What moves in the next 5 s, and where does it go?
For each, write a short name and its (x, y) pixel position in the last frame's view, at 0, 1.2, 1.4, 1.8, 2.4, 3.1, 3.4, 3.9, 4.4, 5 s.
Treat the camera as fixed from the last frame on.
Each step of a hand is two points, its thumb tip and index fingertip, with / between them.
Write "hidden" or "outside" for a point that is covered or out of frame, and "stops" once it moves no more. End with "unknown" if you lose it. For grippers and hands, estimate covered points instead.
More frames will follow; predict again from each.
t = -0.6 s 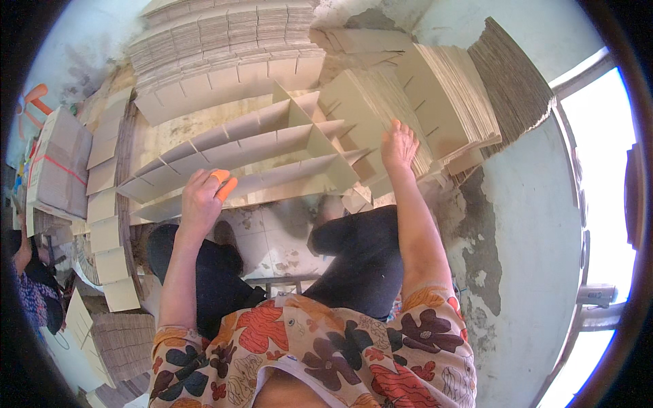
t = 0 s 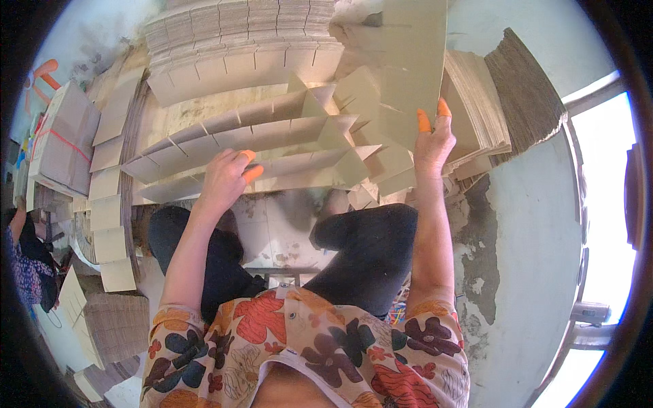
cardboard divider grid: (255, 145) (248, 147) (247, 153) (246, 153) (246, 150) (256, 147) (256, 147) (256, 147) (238, 155) (238, 153)
slotted cardboard strip: (411, 66) (310, 108) (310, 109) (297, 125) (297, 128) (301, 139) stops
slotted cardboard strip: hidden hidden hidden (363, 120) (363, 120) (375, 115) (378, 115) (422, 78) (302, 102) (267, 124)
left hand: (258, 170)/(250, 162) (255, 133)/(251, 125) (253, 139)/(248, 134) (254, 140)/(250, 134) (254, 103)/(251, 96) (394, 301)/(450, 238) (452, 361)/(506, 324) (472, 385)/(512, 359) (265, 188)/(257, 168) (254, 179)/(251, 179)
right hand: (414, 115)/(429, 102) (343, 131)/(341, 98) (345, 134)/(342, 98) (325, 141)/(315, 115) (326, 147)/(314, 121) (394, 142)/(407, 122) (399, 141)/(408, 131) (427, 120)/(444, 110) (352, 134)/(355, 92) (304, 144)/(305, 133)

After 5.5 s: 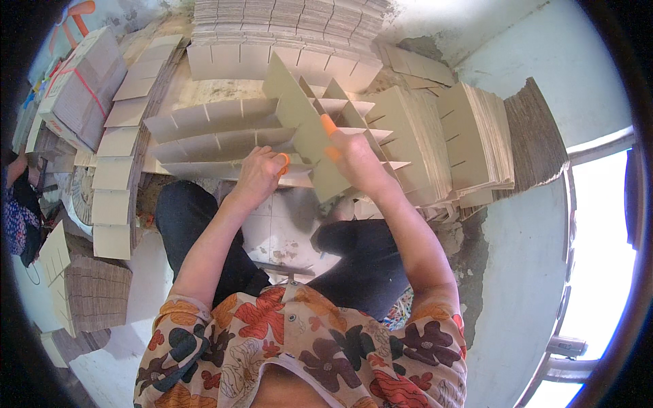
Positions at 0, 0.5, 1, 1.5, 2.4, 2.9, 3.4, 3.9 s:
cardboard divider grid: (267, 141) (280, 140) (283, 140) (283, 141) (255, 140) (254, 142) (259, 137) (261, 137)
slotted cardboard strip: (304, 126) (301, 142) stops
slotted cardboard strip: hidden (406, 125) (406, 137) (465, 79) (276, 115) (269, 117) (259, 136) (262, 138)
slotted cardboard strip: hidden hidden hidden (428, 100) (321, 116) (321, 116) (321, 116) (323, 131)
left hand: (285, 170)/(283, 166) (286, 171)/(285, 156) (261, 168)/(256, 151) (248, 169)/(241, 153) (248, 168)/(244, 165) (248, 166)/(245, 161) (249, 163)/(245, 158) (239, 168)/(234, 149)
right hand: (331, 152)/(331, 143) (388, 137)/(391, 122) (421, 158)/(432, 156) (454, 132)/(450, 142) (318, 148)/(322, 112) (304, 142)/(304, 124) (285, 170)/(280, 151) (351, 151)/(376, 124)

